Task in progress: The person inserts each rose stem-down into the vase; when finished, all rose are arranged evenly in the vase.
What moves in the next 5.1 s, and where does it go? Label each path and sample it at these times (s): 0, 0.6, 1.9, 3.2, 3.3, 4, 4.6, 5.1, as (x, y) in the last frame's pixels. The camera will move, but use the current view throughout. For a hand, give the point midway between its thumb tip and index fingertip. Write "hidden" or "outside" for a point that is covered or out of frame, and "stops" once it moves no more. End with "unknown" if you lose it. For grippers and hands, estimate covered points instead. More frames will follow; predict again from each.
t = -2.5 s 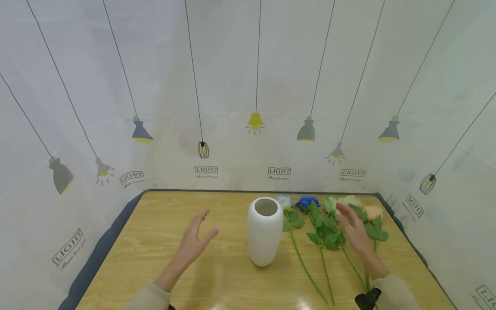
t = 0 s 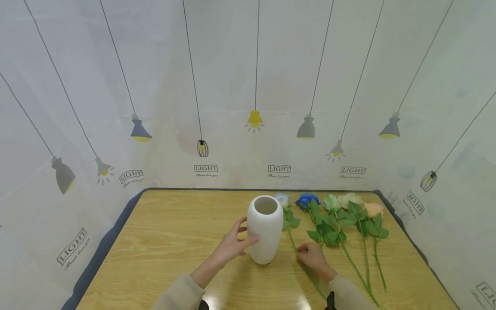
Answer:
pale blue and white rose: (289, 226) (296, 213) (337, 159) (284, 153) (277, 156) (255, 170) (253, 201) (253, 199)
right hand: (296, 248) (298, 235) (310, 187) (275, 192) (273, 196) (266, 206) (269, 207) (290, 198)

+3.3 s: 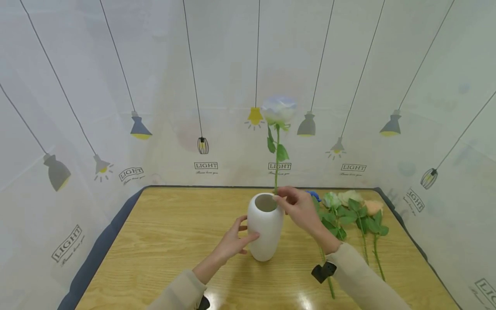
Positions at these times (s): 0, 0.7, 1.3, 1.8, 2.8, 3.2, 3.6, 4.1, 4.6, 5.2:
pale blue and white rose: (277, 153) (256, 167) (254, 198) stops
dark blue rose: (322, 219) (322, 219) (322, 219) (322, 219) (322, 219) (317, 224) (317, 223) (316, 217) (310, 201) (302, 181)
right hand: (274, 193) (266, 203) (269, 204) (291, 195) (321, 227) (317, 238) (316, 239) (313, 230) (305, 217) (297, 201)

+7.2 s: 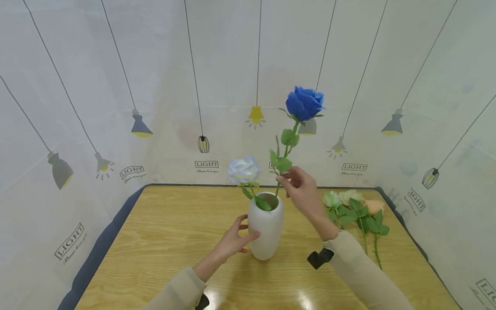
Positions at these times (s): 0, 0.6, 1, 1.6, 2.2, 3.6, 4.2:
dark blue rose: (285, 158) (268, 176) (272, 183) (269, 187) stops
right hand: (279, 175) (271, 190) (272, 195) (268, 192) (273, 194) (334, 211) (342, 231)

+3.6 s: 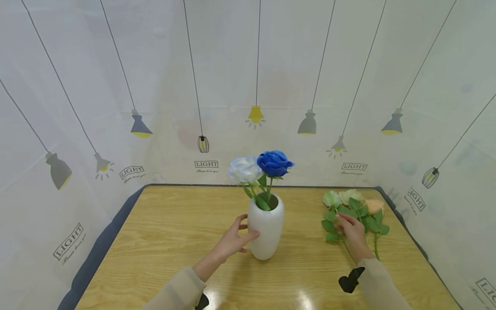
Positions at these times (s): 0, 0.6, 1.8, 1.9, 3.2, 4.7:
light green rose: (336, 224) (336, 224) (335, 223) (333, 221) (340, 180) (293, 173)
right hand: (333, 210) (342, 230) (333, 228) (332, 226) (332, 182) (281, 188)

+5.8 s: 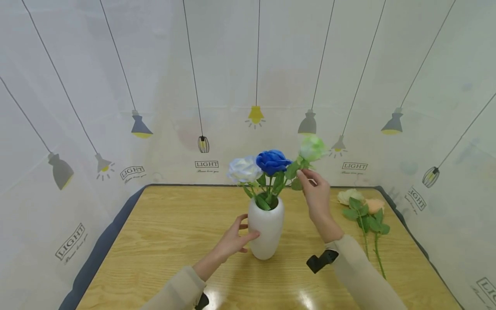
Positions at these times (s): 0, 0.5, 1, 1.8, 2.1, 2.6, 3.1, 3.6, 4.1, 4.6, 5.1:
light green rose: (291, 179) (289, 181) (284, 184) (281, 185) (282, 186) (281, 186) (286, 189) stops
right hand: (297, 169) (291, 173) (285, 179) (279, 178) (280, 180) (277, 182) (302, 184) (327, 201) (346, 213) (361, 232) (361, 242)

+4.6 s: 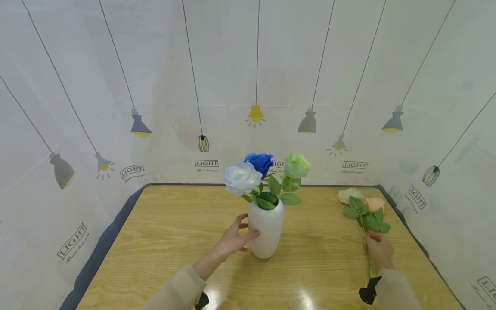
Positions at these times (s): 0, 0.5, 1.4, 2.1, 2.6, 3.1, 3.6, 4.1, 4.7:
cream white rose: (361, 217) (360, 217) (357, 217) (352, 196) (346, 183) (339, 169) (338, 155) (326, 140) (292, 142)
right hand: (361, 231) (361, 241) (352, 236) (344, 219) (336, 211) (327, 201) (319, 191) (304, 173) (284, 179)

